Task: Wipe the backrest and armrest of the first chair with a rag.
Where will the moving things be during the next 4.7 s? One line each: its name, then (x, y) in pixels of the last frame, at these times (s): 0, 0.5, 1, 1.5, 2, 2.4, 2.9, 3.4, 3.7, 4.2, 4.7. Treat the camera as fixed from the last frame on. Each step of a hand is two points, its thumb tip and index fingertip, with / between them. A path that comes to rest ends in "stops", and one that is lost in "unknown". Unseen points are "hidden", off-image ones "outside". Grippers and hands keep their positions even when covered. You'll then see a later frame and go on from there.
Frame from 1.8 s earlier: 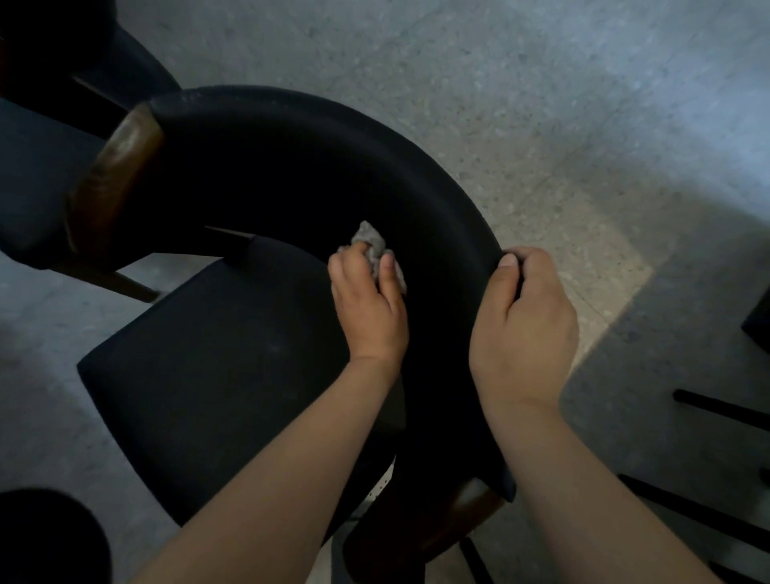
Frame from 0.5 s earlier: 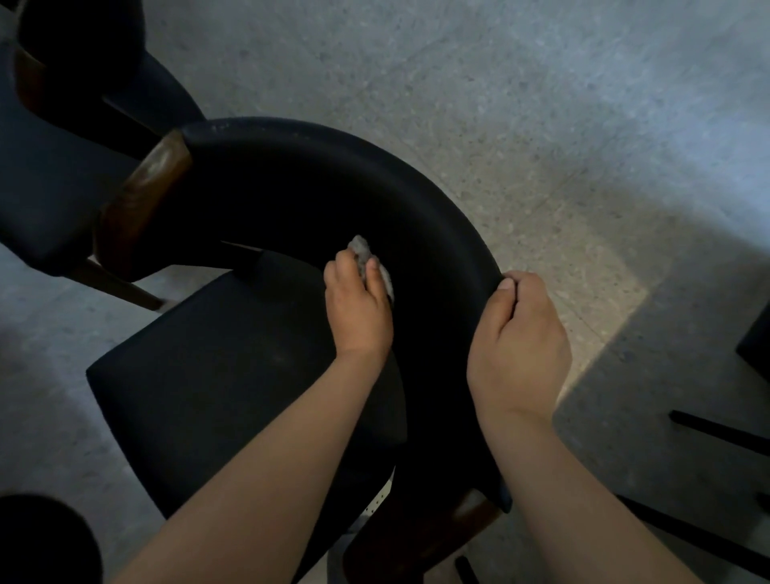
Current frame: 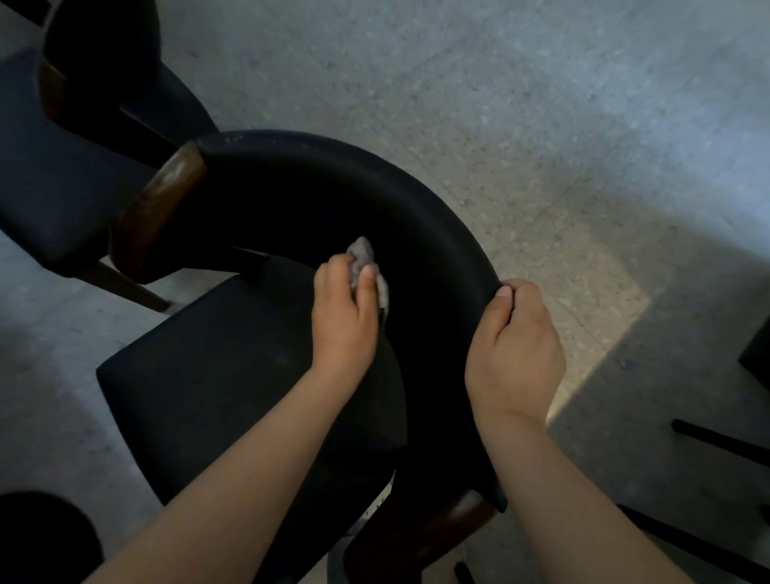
gray rag: (367, 267) (433, 195) (377, 208) (351, 264) (348, 296) (350, 249) (371, 158) (375, 162) (339, 211) (343, 217) (333, 276)
left hand: (366, 267)/(363, 275) (442, 195)/(412, 187) (386, 204)/(368, 210) (354, 259)/(347, 266) (347, 287)/(337, 291) (318, 217)/(333, 228) (395, 173)/(376, 143) (390, 161)/(377, 155) (346, 211)/(338, 216) (341, 203)/(344, 228) (329, 270)/(339, 290)
right hand: (513, 294)/(498, 299) (515, 293)/(494, 294) (510, 293)/(494, 294) (512, 294)/(498, 296) (512, 293)/(496, 297) (509, 287)/(493, 283) (481, 246)/(470, 247) (477, 246)/(467, 250) (477, 247)/(467, 252) (478, 248)/(469, 250) (481, 246)/(472, 248)

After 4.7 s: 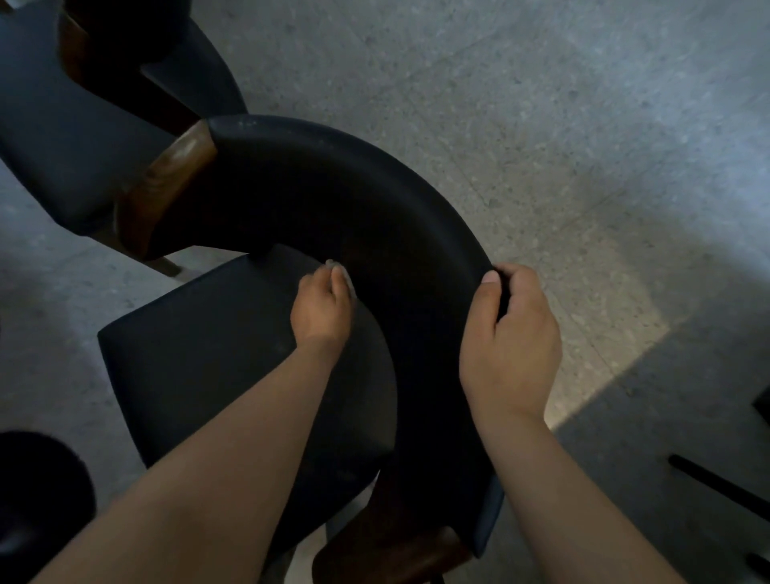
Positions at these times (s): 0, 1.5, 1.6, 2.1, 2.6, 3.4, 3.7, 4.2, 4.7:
gray rag: (339, 275) (373, 162) (336, 167) (332, 202) (317, 221) (311, 158) (316, 209) (318, 252) (313, 269)
left hand: (335, 268)/(344, 289) (386, 161)/(358, 164) (345, 148)/(325, 161) (336, 184)/(327, 200) (322, 199)/(304, 190) (317, 139)/(310, 167) (305, 196)/(314, 219) (307, 240)/(318, 259) (300, 235)/(305, 257)
right hand: (497, 275)/(487, 273) (472, 226)/(479, 207) (456, 211)/(460, 203) (444, 211)/(454, 212) (446, 211)/(452, 219) stops

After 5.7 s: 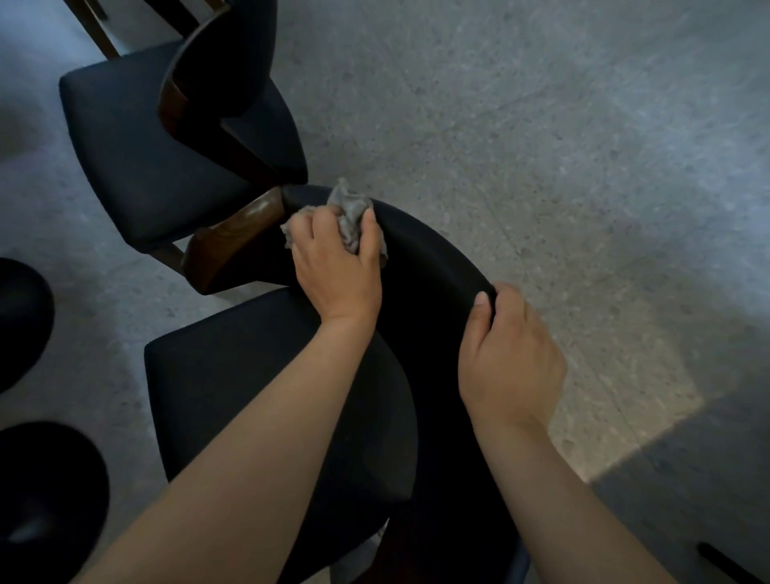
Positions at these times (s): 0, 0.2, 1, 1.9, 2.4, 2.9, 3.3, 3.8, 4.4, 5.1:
gray rag: (345, 219) (343, 232) (345, 298) (305, 215) (310, 272) (322, 309) (321, 286) (333, 293) (389, 374) (323, 331)
left hand: (367, 210)/(344, 223) (354, 225)/(346, 240) (349, 277)/(346, 289) (319, 214)/(313, 228) (326, 274)/(322, 281) (320, 298)/(320, 297) (328, 282)/(328, 285) (351, 298)/(347, 300) (390, 383)/(394, 381) (335, 333)/(333, 328)

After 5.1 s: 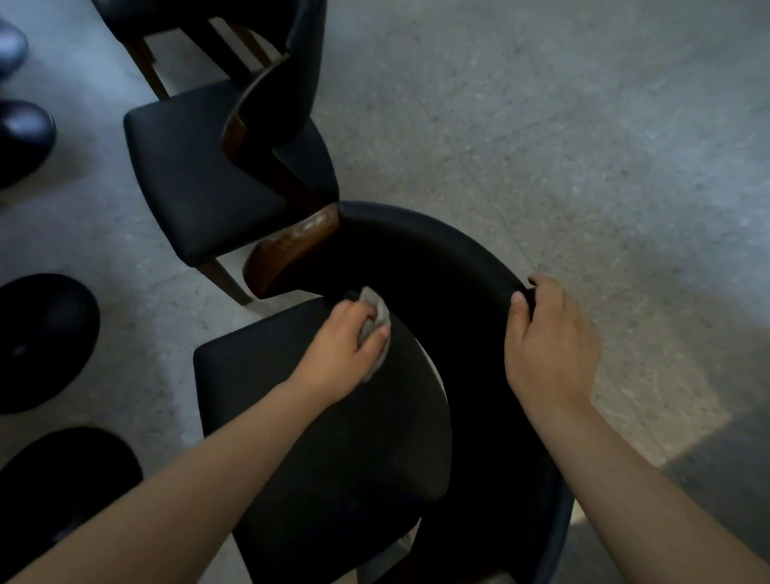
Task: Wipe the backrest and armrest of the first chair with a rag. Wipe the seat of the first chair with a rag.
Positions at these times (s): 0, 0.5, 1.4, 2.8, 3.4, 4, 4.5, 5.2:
gray rag: (374, 325) (311, 235) (312, 330) (361, 375) (363, 319) (360, 297) (355, 311) (350, 322)
left hand: (385, 327)/(382, 324) (304, 251)/(286, 236) (292, 324)/(293, 301) (248, 412)/(244, 382) (294, 400)/(266, 337) (303, 409)/(266, 341) stops
right hand: (518, 295)/(530, 284) (423, 297)/(435, 270) (310, 340)/(307, 311) (359, 373)/(366, 363) (364, 323)/(368, 310) (358, 295)/(364, 293) (355, 313)/(360, 311) (346, 323)/(355, 321)

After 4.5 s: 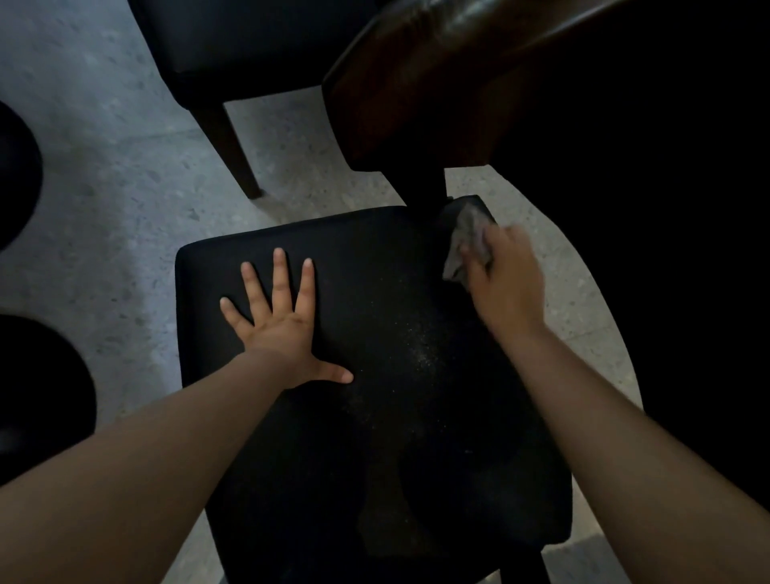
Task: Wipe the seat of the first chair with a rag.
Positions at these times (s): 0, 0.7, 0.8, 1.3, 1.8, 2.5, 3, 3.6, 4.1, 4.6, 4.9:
gray rag: (467, 242) (457, 259) (473, 213) (448, 237) (417, 295) (421, 252) (392, 291) (352, 318) (341, 300) (335, 246) (322, 291)
left hand: (358, 385)/(306, 259) (358, 385)/(305, 259) (358, 385)/(305, 259) (358, 385)/(305, 259) (358, 385)/(305, 258) (356, 383)/(304, 258) (355, 384)/(308, 259) (291, 391)/(229, 291) stops
right hand: (468, 245)/(474, 243) (453, 259)/(464, 258) (465, 216)/(482, 212) (441, 240)/(454, 227) (410, 294)/(416, 288) (414, 251)/(427, 233) (388, 292)/(395, 284) (349, 319)/(353, 296) (331, 303)/(341, 277) (329, 250)/(337, 245) (318, 293)/(328, 280)

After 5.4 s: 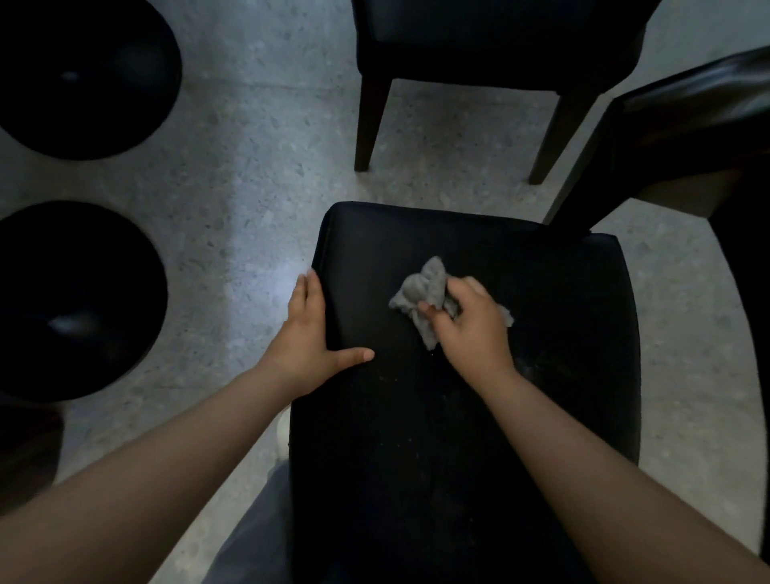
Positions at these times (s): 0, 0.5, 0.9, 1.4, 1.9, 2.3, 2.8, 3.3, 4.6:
gray rag: (428, 299) (420, 260) (433, 222) (409, 217) (400, 206) (348, 205) (323, 323) (328, 330) (443, 288)
left hand: (372, 351)/(310, 265) (367, 343)/(301, 274) (369, 342)/(304, 273) (369, 342)/(303, 274) (331, 340)/(313, 303) (299, 348)/(294, 327) (273, 365)/(270, 351) (267, 366)/(265, 356) (362, 379)/(352, 308)
right hand: (424, 298)/(426, 284) (411, 261)/(415, 247) (423, 208)/(431, 220) (407, 218)/(409, 216) (398, 191)/(405, 198) (353, 194)/(358, 201) (323, 323)/(330, 326) (330, 341)/(331, 340) (453, 288)/(451, 280)

